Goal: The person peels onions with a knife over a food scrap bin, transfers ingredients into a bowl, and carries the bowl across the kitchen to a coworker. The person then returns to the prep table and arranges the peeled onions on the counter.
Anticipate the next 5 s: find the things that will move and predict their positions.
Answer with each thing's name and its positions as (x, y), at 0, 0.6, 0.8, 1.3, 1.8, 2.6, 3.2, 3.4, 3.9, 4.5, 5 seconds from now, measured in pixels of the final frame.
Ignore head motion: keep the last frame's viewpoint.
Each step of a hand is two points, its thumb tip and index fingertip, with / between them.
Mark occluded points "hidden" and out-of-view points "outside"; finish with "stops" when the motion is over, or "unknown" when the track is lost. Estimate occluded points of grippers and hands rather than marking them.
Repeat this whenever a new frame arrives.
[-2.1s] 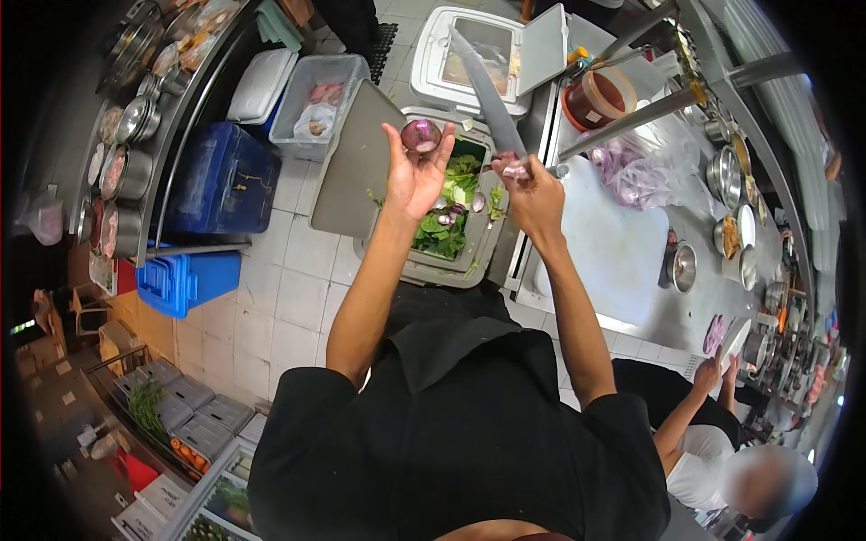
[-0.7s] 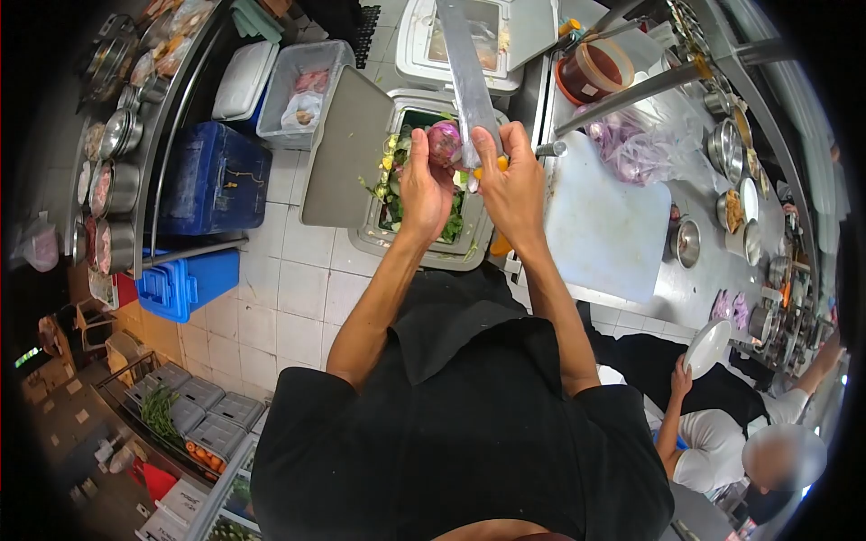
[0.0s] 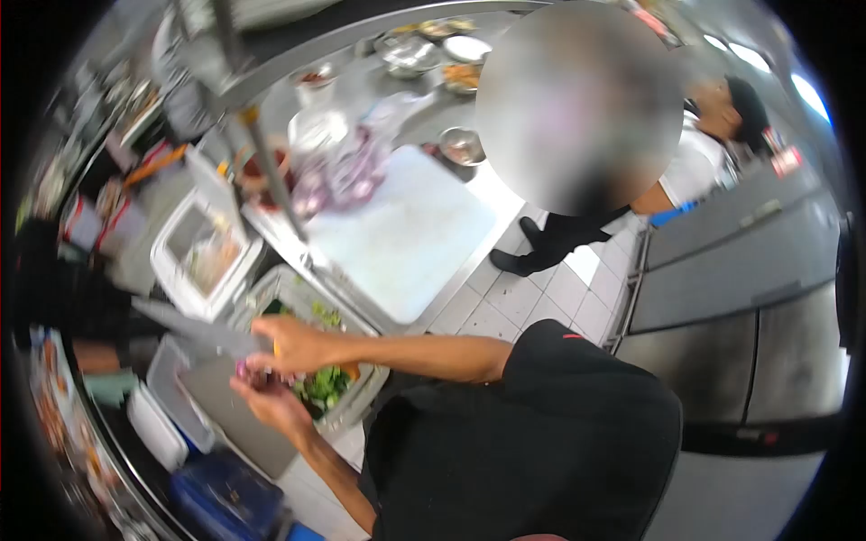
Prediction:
large knife with yellow handle: (216, 337) (214, 340) (219, 330) (209, 359) (209, 356) (209, 355) (213, 354) (208, 344) (209, 337) (213, 321) (230, 324)
red onion: (254, 372) (254, 359) (243, 369) (238, 380) (236, 383) (238, 384) (235, 382) (232, 381) (232, 380) (236, 381) (229, 394)
left hand: (234, 381)/(252, 361) (230, 362)/(254, 351) (223, 387)/(229, 353) (220, 398)/(222, 363) (218, 401)/(218, 364) (220, 402)/(218, 365) (223, 398)/(220, 363) (223, 398)/(215, 362) (246, 381)/(215, 357) (229, 402)/(218, 359) (221, 416)/(212, 376)
right hand: (253, 361)/(260, 334) (248, 357)/(249, 330) (251, 386)/(245, 334) (238, 402)/(242, 356) (237, 396)/(242, 359) (236, 397)/(240, 359) (238, 381)/(246, 356) (242, 384)/(247, 353) (235, 371)/(243, 349) (239, 355)/(244, 338) (252, 349)/(264, 333)

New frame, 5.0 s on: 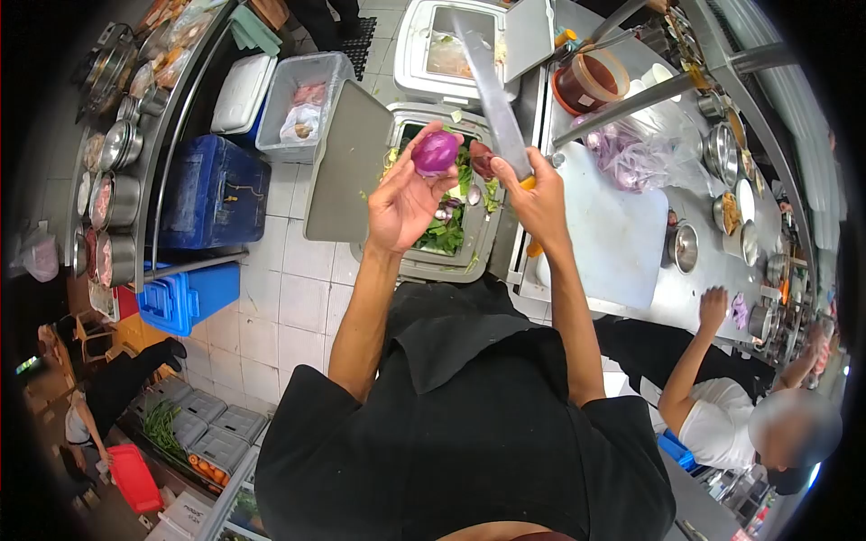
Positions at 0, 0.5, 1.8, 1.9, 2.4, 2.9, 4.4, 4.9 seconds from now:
large knife with yellow handle: (502, 122) (452, 163) (446, 148) (445, 148) (451, 145) (447, 140) (487, 141) (470, 149)
red onion: (436, 153) (408, 189) (433, 192) (434, 191) (439, 186) (441, 183) (447, 180) (405, 191)
left hand: (409, 156)/(436, 122) (384, 189)/(407, 151) (410, 191)/(432, 151) (411, 191)/(434, 151) (417, 185)/(441, 149) (423, 179)/(444, 148) (462, 195)/(445, 162) (423, 199)/(401, 178)
right hand: (494, 159)/(508, 162) (455, 186)/(473, 188) (458, 187)/(470, 192) (459, 186)/(470, 193) (459, 184)/(477, 189) (457, 183)/(473, 184) (488, 166)/(492, 187) (469, 171)/(479, 177)

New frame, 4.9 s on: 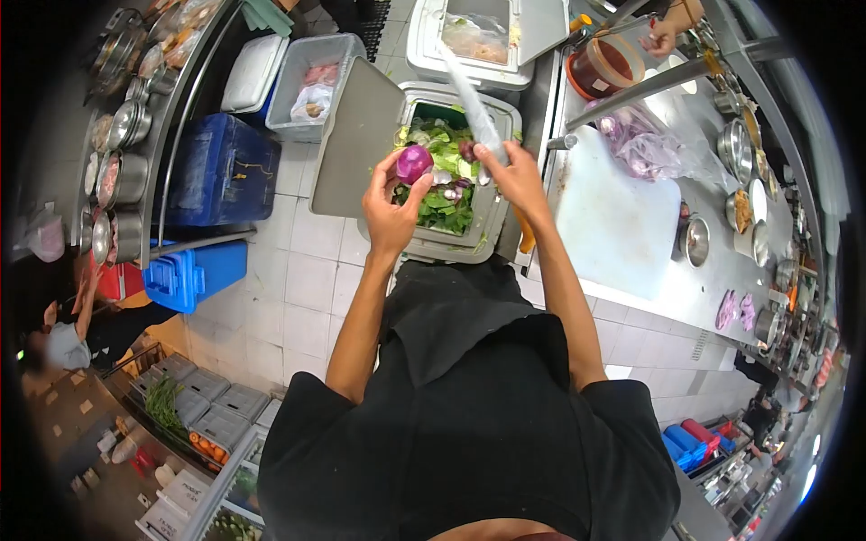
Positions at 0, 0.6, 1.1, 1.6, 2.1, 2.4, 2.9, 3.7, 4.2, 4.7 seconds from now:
large knife with yellow handle: (480, 124) (485, 171) (585, 226) (604, 227) (602, 224) (591, 167) (491, 125) (484, 125) (492, 112) (470, 103)
red onion: (413, 164) (654, 178) (678, 146) (678, 144) (678, 144) hidden hidden hidden hidden hidden
red onion: (685, 211) (685, 211) (685, 211) (685, 211) (705, 212) (541, 170) (474, 159) (460, 158) (480, 149) (488, 154)
left hand: (431, 172)/(409, 150) (663, 193)/(663, 163) (682, 154)/(680, 135) (710, 209)/(704, 202) (715, 218)/(705, 205) (528, 142)/(551, 160) (456, 142)/(476, 140) (437, 142)/(450, 138) (463, 127)/(477, 133) (480, 127)/(499, 149)
right hand: (479, 146)/(489, 154) (491, 185)/(490, 173) (586, 242)/(587, 237) (607, 241)/(604, 239) (611, 243)/(605, 252) (588, 197)/(595, 209) (473, 169)/(520, 166) (463, 158)/(510, 169) (477, 154)/(519, 164) (482, 157)/(525, 151)

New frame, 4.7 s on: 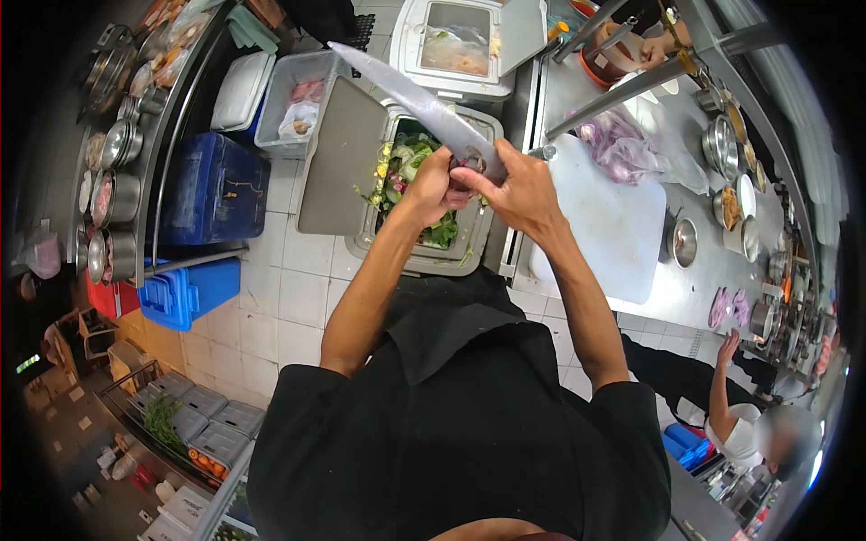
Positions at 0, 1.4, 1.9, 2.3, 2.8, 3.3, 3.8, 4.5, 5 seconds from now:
large knife with yellow handle: (442, 122) (426, 129) (441, 134) (426, 133) (427, 117) (457, 115) (457, 117) (436, 107) (455, 92)
red onion: (463, 170) (417, 163) (431, 163) (442, 169) (445, 159) (419, 153) (428, 168) (427, 160) (433, 155)
left hand: (455, 144)/(474, 164) (387, 143)/(419, 143) (406, 144)/(434, 141) (429, 135)/(440, 166) (431, 135)/(461, 149) (404, 153)/(421, 131) (418, 178)/(421, 135) (425, 167)/(425, 140) (431, 160)/(432, 136)
right hand: (455, 174)/(498, 165) (411, 176)/(470, 164) (422, 173)/(480, 165) (435, 177)/(486, 162) (450, 156)/(494, 146) (482, 140)/(492, 157) (465, 156)/(481, 174) (443, 151)/(465, 151) (460, 133)/(473, 143)

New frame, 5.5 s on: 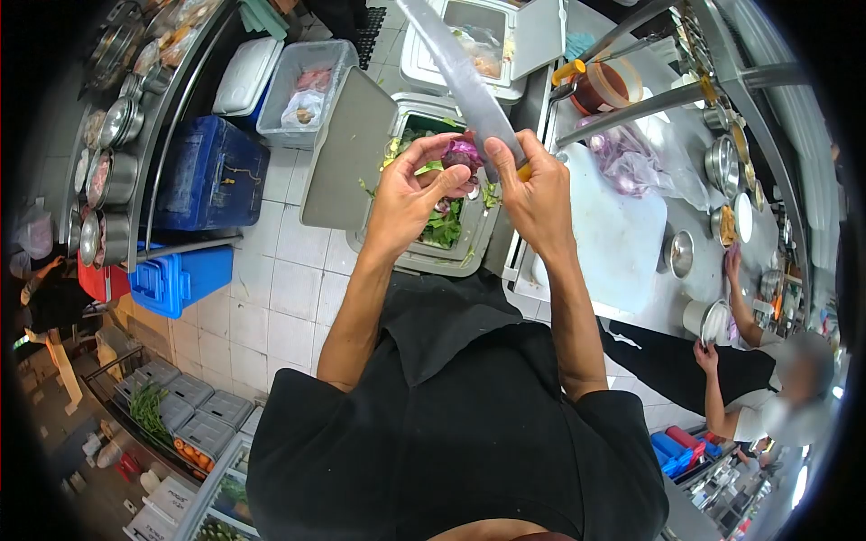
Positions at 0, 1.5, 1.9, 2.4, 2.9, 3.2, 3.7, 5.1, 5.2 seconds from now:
large knife with yellow handle: (476, 103) (481, 112) (482, 108) (505, 107) (471, 107) (476, 109) (469, 111) (478, 86) (470, 88)
left hand: (464, 165)/(460, 137) (457, 180)/(444, 145) (470, 191)/(460, 140) (447, 187)/(448, 129) (450, 181)/(455, 134) (455, 180)/(457, 134) (447, 171)/(451, 138) (463, 175)/(460, 133) (462, 171)/(456, 133)
right hand: (489, 140)/(504, 152) (472, 168)/(489, 155) (480, 165)/(492, 167) (457, 206)/(511, 150) (470, 170)/(503, 150) (472, 171)/(512, 144) (466, 183)/(505, 156) (481, 147)/(485, 138) (478, 155)/(484, 143)

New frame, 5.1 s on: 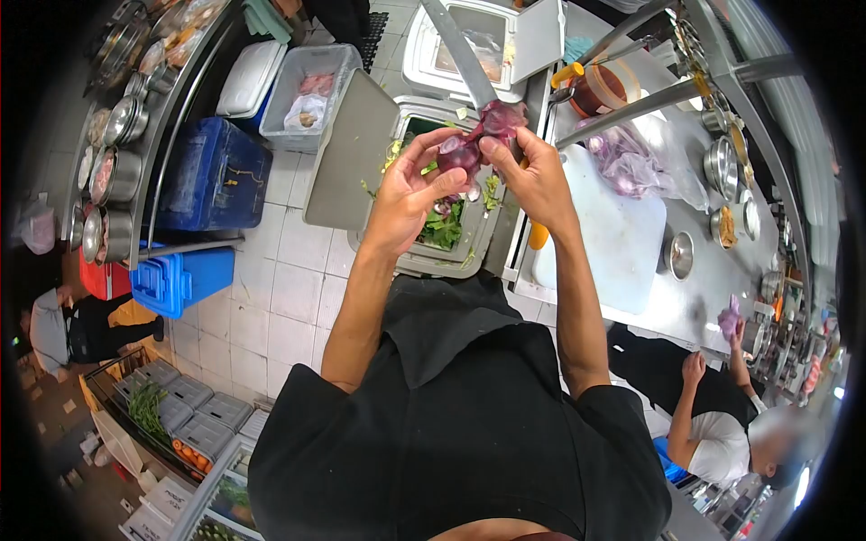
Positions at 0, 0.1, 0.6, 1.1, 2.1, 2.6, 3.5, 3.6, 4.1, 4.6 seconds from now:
large knife with yellow handle: (478, 84) (470, 86) (505, 106) (479, 107) (477, 92) (497, 92) (482, 108) (472, 107) (485, 105) (447, 106)
red onion: (459, 157) (454, 154) (451, 149) (457, 151) (453, 140) (440, 133) (448, 148) stops
left hand: (462, 168)/(460, 129) (462, 164)/(456, 129) (431, 170)/(446, 117) (427, 177)/(457, 125) (449, 158)/(444, 108) (414, 154)/(440, 108) (414, 164)/(443, 122) (415, 167)/(440, 122) (428, 170)/(439, 114) (425, 161)/(433, 120)
right hand: (481, 142)/(484, 134) (477, 149)/(484, 139) (470, 205)/(509, 143) (451, 185)/(500, 143) (471, 140)/(494, 139) (473, 163)/(504, 140) (458, 161)/(488, 148) (455, 163)/(486, 154) (458, 166)/(497, 161) (456, 161)/(492, 156)

